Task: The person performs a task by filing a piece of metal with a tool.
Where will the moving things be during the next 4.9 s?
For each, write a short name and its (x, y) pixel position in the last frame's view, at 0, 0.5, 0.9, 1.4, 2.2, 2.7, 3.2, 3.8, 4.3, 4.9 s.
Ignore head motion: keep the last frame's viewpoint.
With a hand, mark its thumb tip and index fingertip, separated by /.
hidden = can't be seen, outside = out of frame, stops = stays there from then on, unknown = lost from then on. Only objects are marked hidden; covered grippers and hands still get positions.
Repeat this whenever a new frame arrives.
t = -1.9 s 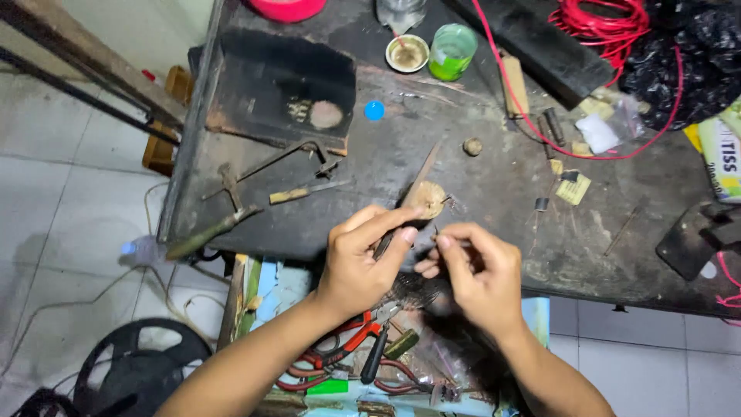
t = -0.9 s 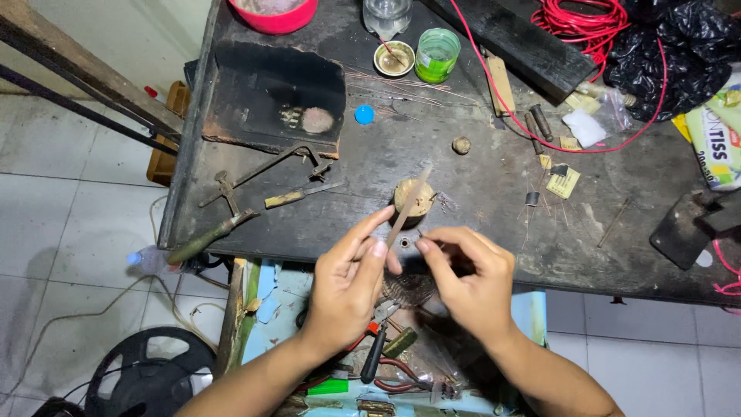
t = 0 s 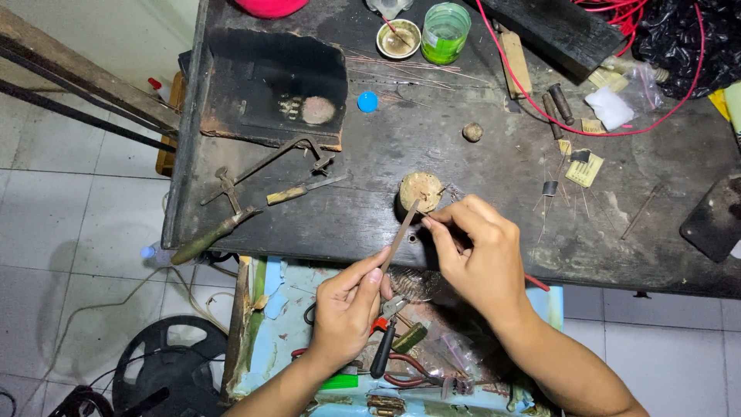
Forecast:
flat metal hand file: (391, 251) (404, 226) (400, 233) (395, 222) (401, 218) (398, 239) (397, 246) (384, 224) (402, 238) (411, 247)
small thin metal piece: (421, 213) (419, 213) (419, 213) (417, 246) (416, 254) (420, 211) (423, 210) (413, 245) (454, 231) (458, 200)
left hand: (377, 277)/(386, 248) (392, 244)/(404, 220) (388, 255)/(401, 231) (407, 249)/(415, 233) (406, 255)/(418, 246) (385, 261)/(398, 232) (383, 272)/(393, 243) (392, 258)/(390, 228) (407, 279)/(410, 271) (408, 278)/(418, 259)
right hand: (430, 219)/(433, 225) (427, 220)/(429, 224) (427, 219)/(428, 223) (420, 253)/(418, 254) (415, 262)/(422, 259) (428, 220)/(428, 214) (433, 221)/(428, 211) (422, 247)/(416, 241) (463, 231)/(457, 232) (468, 204)/(462, 202)

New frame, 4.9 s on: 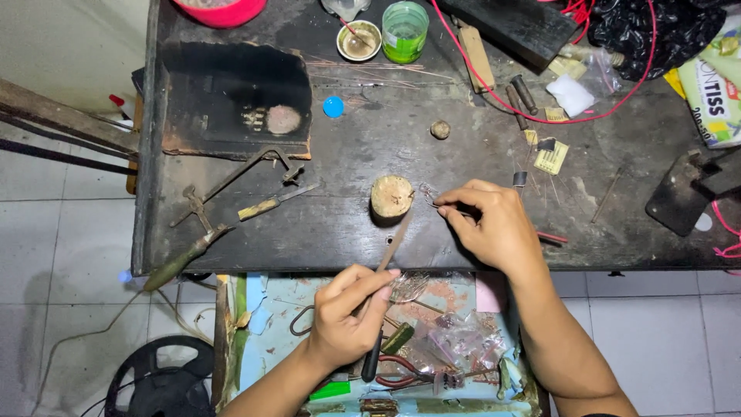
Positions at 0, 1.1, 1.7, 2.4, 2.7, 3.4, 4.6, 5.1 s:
flat metal hand file: (387, 257) (380, 251) (366, 239) (352, 236) (357, 232) (363, 243) (387, 234) (389, 227)
small thin metal piece: hidden (429, 196) (418, 220) (381, 256) (387, 259) (404, 221) (399, 218) (400, 217)
left hand: (386, 289)/(394, 270) (381, 287)/(388, 266) (385, 272)/(384, 256) (369, 255)/(375, 254) (376, 258)/(383, 256) (360, 273)/(353, 229) (377, 263)/(384, 235) (381, 249)/(390, 224)
right hand: (442, 206)/(437, 204) (443, 203)/(434, 200) (429, 219)/(420, 217) (399, 259)/(386, 255) (397, 261)/(392, 258) (416, 227)/(409, 223) (414, 222)/(403, 215) (414, 219)/(404, 217)

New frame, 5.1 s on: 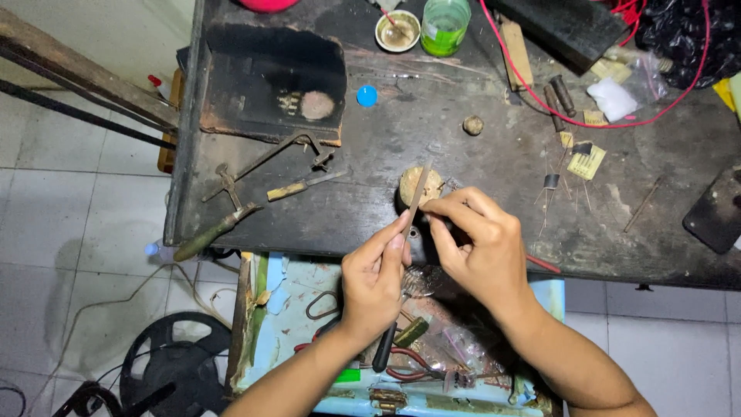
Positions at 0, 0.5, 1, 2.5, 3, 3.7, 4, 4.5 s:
flat metal hand file: (409, 220) (410, 211) (406, 227) (398, 221) (398, 219) (396, 233) (398, 253) (400, 247)
small thin metal piece: (421, 210) (421, 208) (423, 209) (420, 258) (418, 260) (418, 222) (420, 213) (423, 216)
left hand: (399, 241)/(410, 217) (399, 232)/(411, 209) (392, 254)/(404, 229) (411, 258)/(415, 250) (408, 262)/(415, 251) (383, 268)/(389, 233) (385, 281)/(394, 251) (386, 273)/(395, 248)
right hand: (435, 213)/(425, 211) (432, 213)/(432, 210) (434, 211)/(436, 210) (425, 261)/(418, 259) (421, 266)/(420, 262) (428, 226)/(425, 226) (430, 217)/(428, 216) (432, 218)/(428, 215)

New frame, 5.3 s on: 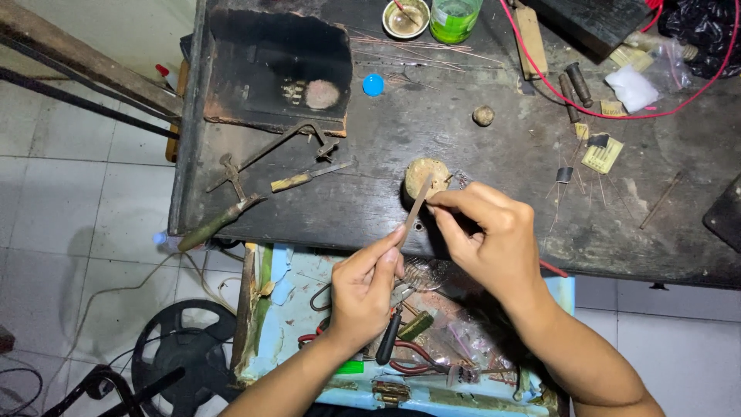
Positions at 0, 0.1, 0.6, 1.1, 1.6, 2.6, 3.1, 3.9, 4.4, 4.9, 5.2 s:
flat metal hand file: (406, 228) (412, 218) (412, 218) (413, 217) (398, 199) (400, 197) (401, 223) (407, 215) (402, 191) stops
small thin metal piece: (426, 203) (426, 204) (425, 205) (425, 204) (415, 238) (419, 242) (426, 190) (427, 193) (425, 218) (429, 232) (429, 229)
left hand: (394, 250)/(407, 227) (398, 240)/(411, 218) (397, 244)/(410, 222) (400, 238)/(413, 216) (410, 239)/(415, 229) (409, 243)/(415, 234) (386, 251)/(397, 222) (391, 232)/(410, 212) (411, 223)/(417, 208) (416, 234)/(422, 224) (412, 233)/(421, 224)
right hand: (436, 206)/(429, 204) (435, 205)/(428, 205) (434, 207)/(427, 205) (435, 207)/(428, 205) (418, 242)/(417, 242) (423, 252)/(425, 246) (436, 197)/(433, 193) (436, 195)/(429, 195) (432, 225)/(432, 216) (435, 241)/(439, 232) (439, 238)/(437, 231)

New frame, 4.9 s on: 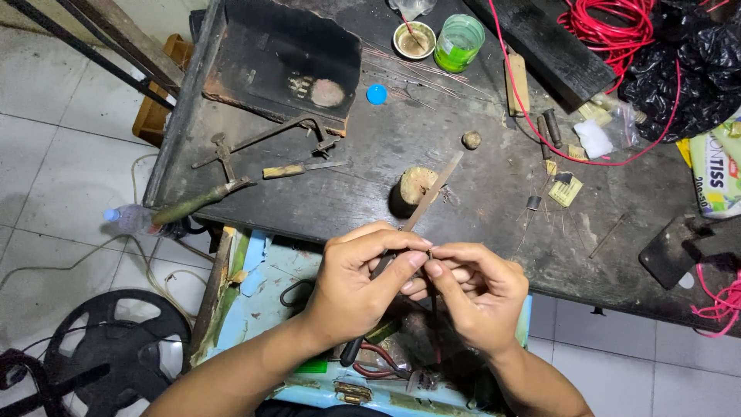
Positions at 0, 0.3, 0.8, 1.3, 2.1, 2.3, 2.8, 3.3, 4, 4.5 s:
flat metal hand file: (418, 213) (415, 212) (394, 238) (390, 248) (405, 213) (406, 221) (420, 250) (412, 238) (396, 230) (402, 220)
small thin metal piece: (430, 254) (429, 251) (429, 218) (430, 216) (425, 237) (415, 257) (475, 210) hidden hidden hidden
small thin metal piece: hidden hidden hidden hidden hidden hidden hidden (461, 203) (453, 218) (415, 251)
left hand: (420, 254)/(427, 245) (417, 253)/(425, 245) (376, 268)/(386, 243) (372, 268)/(386, 248) (411, 242)/(420, 226) (404, 252)/(414, 251) (405, 274)/(430, 263) (405, 268)/(415, 249) (406, 261)/(410, 244) (409, 251)/(411, 246)
right hand: (431, 264)/(435, 255) (435, 261)/(434, 254) (437, 225)/(440, 227) (441, 223)/(442, 226) (432, 237)/(433, 234) (421, 256)/(419, 253) (487, 214)/(479, 211) (472, 210)/(466, 207) (462, 222)/(456, 219) (430, 255)/(421, 256)

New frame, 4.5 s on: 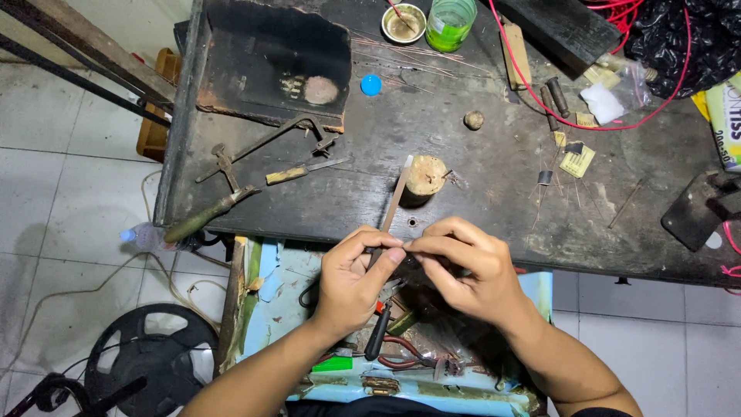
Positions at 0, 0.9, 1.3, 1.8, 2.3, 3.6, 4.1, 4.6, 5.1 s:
flat metal hand file: (389, 215) (380, 213) (392, 241) (398, 243) (406, 228) (400, 233) (399, 229) (412, 213) (404, 220)
small thin metal piece: (405, 247) (413, 238) (431, 206) stops
left hand: (399, 247)/(401, 242) (398, 250)/(395, 228) (378, 264)/(387, 231) (384, 270)/(393, 241) (392, 250)/(404, 226) (387, 258)/(396, 229) (386, 249)/(400, 227) (398, 229)/(414, 208) (390, 235)/(406, 216)
right hand: (420, 249)/(411, 252) (418, 238)/(415, 236) (442, 211)/(436, 206) (441, 209)/(432, 203) (442, 211)/(430, 208) (439, 206)/(442, 206) stops

